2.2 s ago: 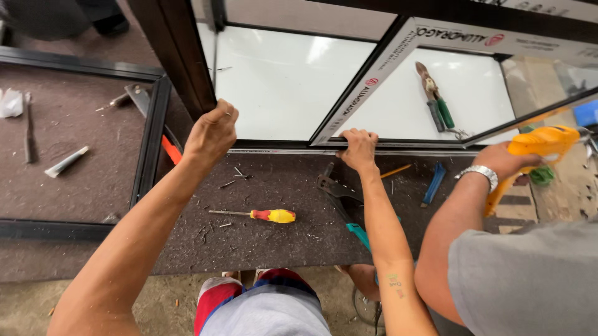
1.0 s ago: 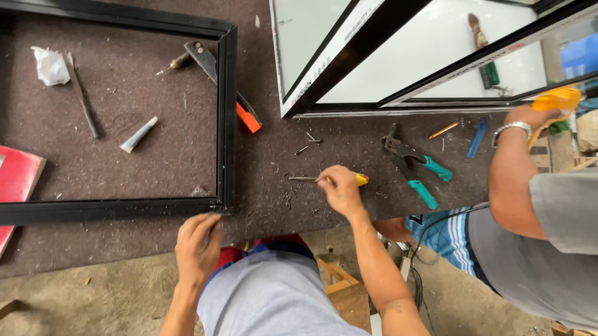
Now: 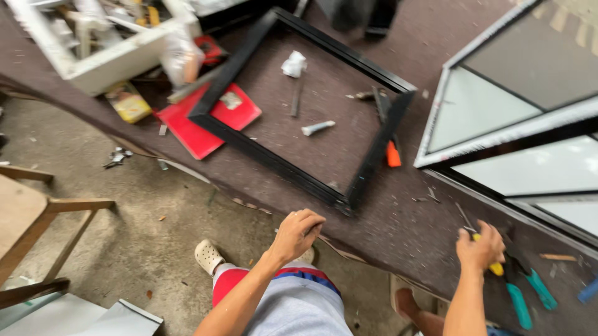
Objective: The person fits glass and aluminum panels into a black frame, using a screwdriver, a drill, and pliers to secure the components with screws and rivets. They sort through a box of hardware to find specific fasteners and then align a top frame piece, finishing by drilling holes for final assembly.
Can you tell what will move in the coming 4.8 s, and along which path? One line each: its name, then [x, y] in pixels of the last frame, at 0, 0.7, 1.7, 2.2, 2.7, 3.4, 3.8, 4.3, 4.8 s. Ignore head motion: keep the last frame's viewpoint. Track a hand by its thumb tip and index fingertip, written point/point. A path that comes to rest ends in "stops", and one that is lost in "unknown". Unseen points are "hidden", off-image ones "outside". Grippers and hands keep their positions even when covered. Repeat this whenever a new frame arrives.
yellow and red screwdriver: [484, 250] hidden [521, 278] stops
small silver screw: hidden hidden hidden hidden hidden outside outside outside [143, 58]
left hand: [318, 226]/[321, 220] [123, 137]/[123, 133] [160, 2]/outside outside outside outside outside outside [145, 60]/[151, 65]
right hand: [463, 229]/[480, 222] [267, 137]/[272, 137] [156, 28]/[157, 24] [162, 30]/[163, 27] [164, 32]/[166, 28] [163, 25]/[165, 20] [164, 22]/[166, 20] [161, 25]/[164, 21] [139, 58]/[141, 47]

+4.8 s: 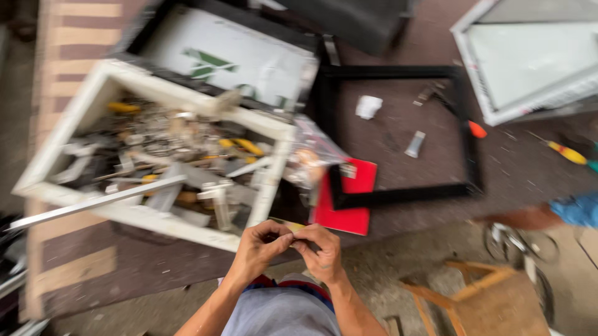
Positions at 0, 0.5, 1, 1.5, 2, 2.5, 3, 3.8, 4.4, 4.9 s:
black rectangular aluminum frame: [400, 135] [400, 135] [400, 135] [400, 135] [400, 135] [400, 135] [400, 135] [400, 135] [400, 135] [389, 146]
yellow and red screwdriver: [561, 149] [561, 149] [561, 149] [564, 145] [552, 143] [558, 141] [543, 146] outside hidden hidden
small silver screw: [292, 237] [439, 262] [505, 203] [540, 141] [563, 135] [568, 136] hidden hidden hidden hidden
left hand: [289, 237]/[290, 235] [427, 269]/[424, 258] [466, 223]/[464, 215] [487, 191]/[484, 184] [482, 193]/[474, 188] [486, 193]/[478, 189] [487, 195]/[480, 190] [500, 193]/[495, 187] [465, 211]/[459, 206] [331, 174]/[320, 173]
right hand: [293, 241]/[296, 233] [441, 265]/[442, 262] [506, 205]/[507, 204] [546, 145]/[546, 141] [564, 138]/[563, 138] [568, 136]/[568, 136] [528, 144]/[529, 142] [562, 126]/[563, 122] [493, 140]/[495, 130] [439, 161]/[440, 144]

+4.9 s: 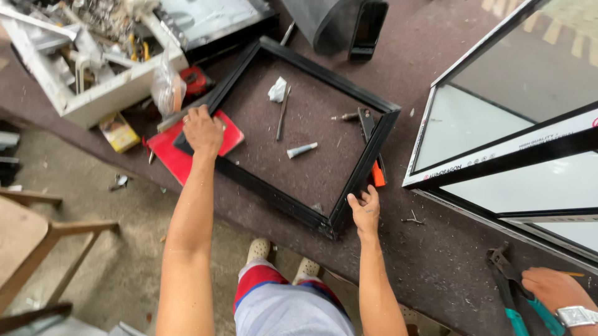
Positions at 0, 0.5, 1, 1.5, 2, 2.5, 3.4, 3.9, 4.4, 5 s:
black rectangular aluminum frame: [292, 135] [308, 129] [351, 165] [372, 149] [375, 150] [375, 157] [374, 159] [402, 169] [385, 170] [462, 199]
left hand: [216, 118]/[204, 108] [217, 117]/[203, 108] [257, 123]/[258, 120] [290, 67]/[298, 62] [301, 74]/[308, 73] [312, 81]/[319, 82] [284, 47]/[292, 67] [314, 53]/[306, 56] [329, 83]/[325, 74] [405, 130]/[408, 112]
right hand: [351, 197]/[370, 186] [370, 196]/[386, 191] [454, 247]/[471, 237] [548, 241]/[556, 232] [550, 239]/[556, 228] [541, 249]/[537, 239] [418, 201]/[417, 197] [402, 203]/[410, 191] [363, 214]/[367, 207] [388, 219]/[393, 211]

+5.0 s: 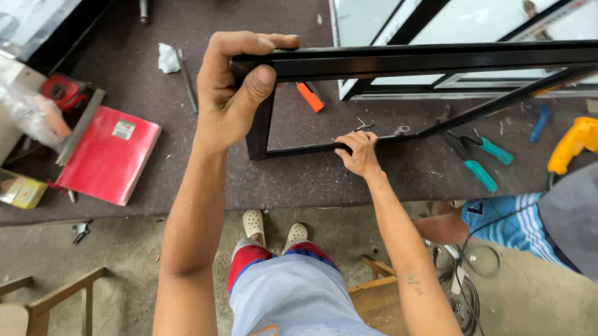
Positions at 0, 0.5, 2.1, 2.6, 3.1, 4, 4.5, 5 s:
black rectangular aluminum frame: [392, 103] [396, 119] [391, 106] [358, 118] [361, 113] [295, 125] [306, 139] [319, 147]
yellow electric drill: [581, 135] [581, 135] outside outside outside outside outside outside
left hand: [268, 75]/[264, 52] [290, 89]/[301, 42] [237, 68]/[252, 55] [186, 12]/[205, 4] [166, 63]/[185, 51] [180, 33]/[203, 17] [189, 59]/[204, 35] [184, 58]/[218, 56]
right hand: [338, 153]/[339, 144] [372, 116]/[425, 75] [534, 157]/[559, 154] unknown

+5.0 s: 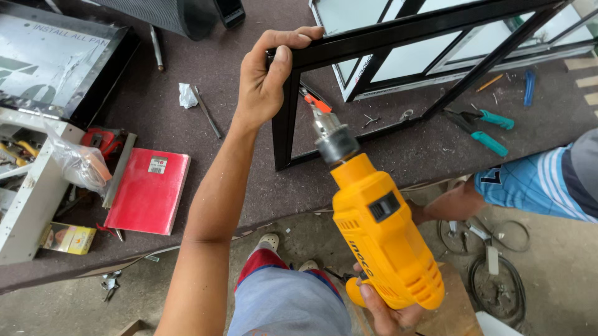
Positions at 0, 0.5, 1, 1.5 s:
yellow electric drill: [381, 229] [370, 223] [362, 221] [357, 222]
right hand: [370, 283]/[381, 258] [357, 277]/[371, 255] [358, 277]/[363, 259] [345, 270]/[357, 253]

